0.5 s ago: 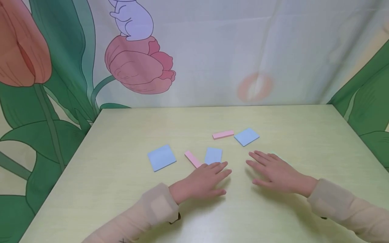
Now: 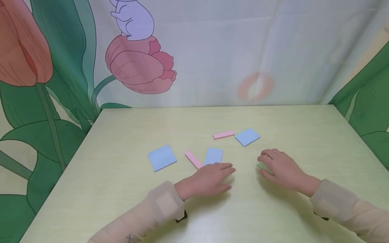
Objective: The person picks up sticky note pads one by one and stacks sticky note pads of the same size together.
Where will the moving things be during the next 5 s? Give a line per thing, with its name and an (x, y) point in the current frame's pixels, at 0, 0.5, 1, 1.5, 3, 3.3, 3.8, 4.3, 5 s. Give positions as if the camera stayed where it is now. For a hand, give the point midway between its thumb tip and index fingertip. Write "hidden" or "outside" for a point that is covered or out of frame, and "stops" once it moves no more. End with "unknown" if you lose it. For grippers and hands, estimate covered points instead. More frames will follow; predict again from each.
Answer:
left hand: (224, 171) (226, 166) (229, 162) (231, 157) (244, 157) (246, 157) (247, 157) (244, 160) (243, 163)
right hand: (248, 160) (258, 158) (267, 161) (274, 161) (272, 165) (272, 164) (275, 162) (271, 162) (268, 161)

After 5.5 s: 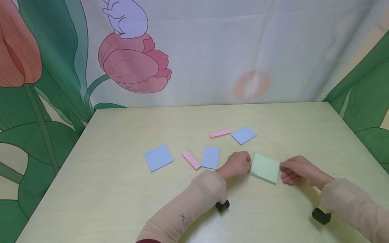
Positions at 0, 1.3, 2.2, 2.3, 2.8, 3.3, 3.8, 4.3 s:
green square sticky note pad: (265, 168) (259, 170) (254, 172) (253, 172) (249, 172) (246, 172) (244, 169) (244, 168)
left hand: (239, 158) (233, 167) (229, 169) (228, 169) (224, 169) (222, 169) (221, 166) (221, 164)
right hand: (265, 163) (257, 165) (252, 166) (252, 166) (248, 167) (245, 166) (244, 164) (243, 162)

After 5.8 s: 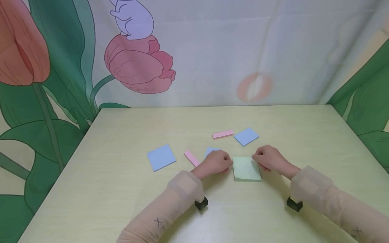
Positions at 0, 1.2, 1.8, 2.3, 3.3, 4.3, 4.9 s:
blue rectangular sticky note pad: (213, 158) (213, 158) (212, 159) (212, 159) (211, 165) (212, 166) (212, 168)
left hand: (222, 160) (206, 149) (201, 151) (199, 155) (196, 159) (197, 161) (197, 163)
right hand: (244, 156) (219, 145) (217, 147) (215, 147) (212, 151) (212, 162) (212, 164)

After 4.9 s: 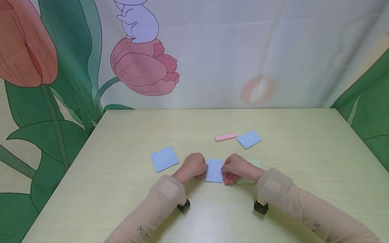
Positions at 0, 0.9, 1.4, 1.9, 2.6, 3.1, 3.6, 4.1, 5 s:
blue rectangular sticky note pad: (249, 140) (249, 140) (249, 140) (249, 140) (249, 140) (249, 140) (249, 140) (248, 140) (243, 144)
left hand: (199, 165) (203, 159) (208, 155) (211, 155) (212, 153) (213, 150) (213, 147) (213, 147) (218, 144)
right hand: (215, 167) (225, 160) (230, 156) (237, 148) (243, 139) (247, 134) (247, 133) (245, 133) (243, 135)

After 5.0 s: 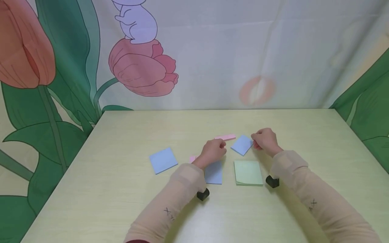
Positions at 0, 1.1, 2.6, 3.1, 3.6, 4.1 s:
blue rectangular sticky note pad: (242, 145) (241, 145) (236, 146) stops
narrow pink sticky note pad: (225, 138) (225, 138) (217, 138) stops
right hand: (242, 136) (239, 144) (235, 145) (235, 143) (234, 144) (231, 144)

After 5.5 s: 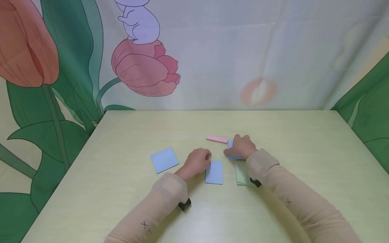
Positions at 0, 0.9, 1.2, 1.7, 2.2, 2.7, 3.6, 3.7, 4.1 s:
blue rectangular sticky note pad: (236, 150) (236, 150) (236, 149) (234, 149) (228, 156) (224, 163) (219, 169) stops
right hand: (223, 143) (224, 143) (224, 142) (221, 142) (216, 148) (212, 154) (207, 160) stops

